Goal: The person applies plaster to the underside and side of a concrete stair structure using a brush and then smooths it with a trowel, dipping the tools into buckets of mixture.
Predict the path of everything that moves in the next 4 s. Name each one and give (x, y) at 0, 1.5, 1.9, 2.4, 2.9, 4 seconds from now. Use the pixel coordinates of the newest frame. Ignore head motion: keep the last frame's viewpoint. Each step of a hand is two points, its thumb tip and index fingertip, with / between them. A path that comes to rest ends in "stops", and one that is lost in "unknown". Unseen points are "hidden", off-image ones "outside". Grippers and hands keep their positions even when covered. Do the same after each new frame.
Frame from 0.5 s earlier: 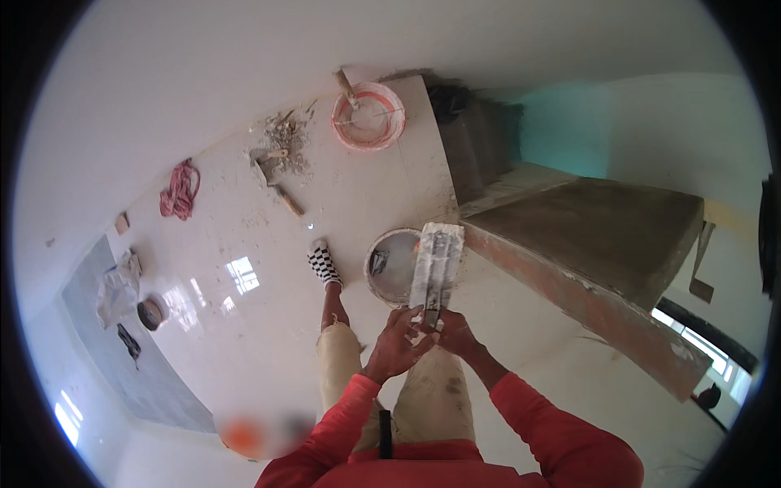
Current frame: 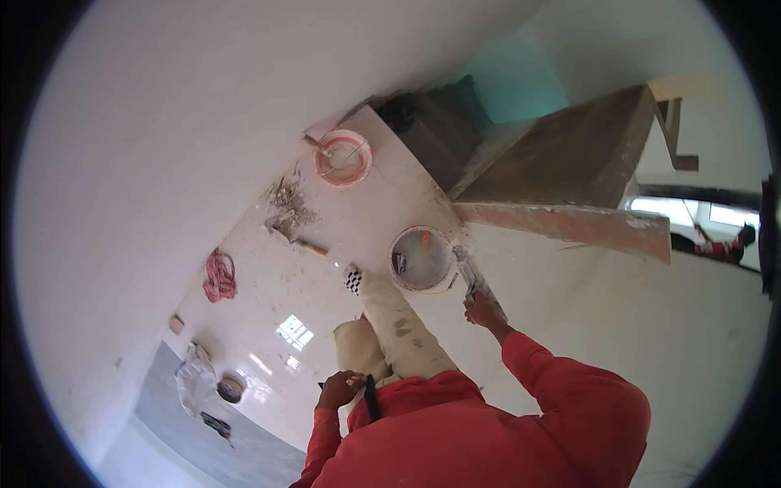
rectangular metal plastering trowel: (477, 282) hidden hidden hidden hidden (462, 156)
right hand: (464, 300)/(472, 301) (468, 243)/(468, 256) unknown

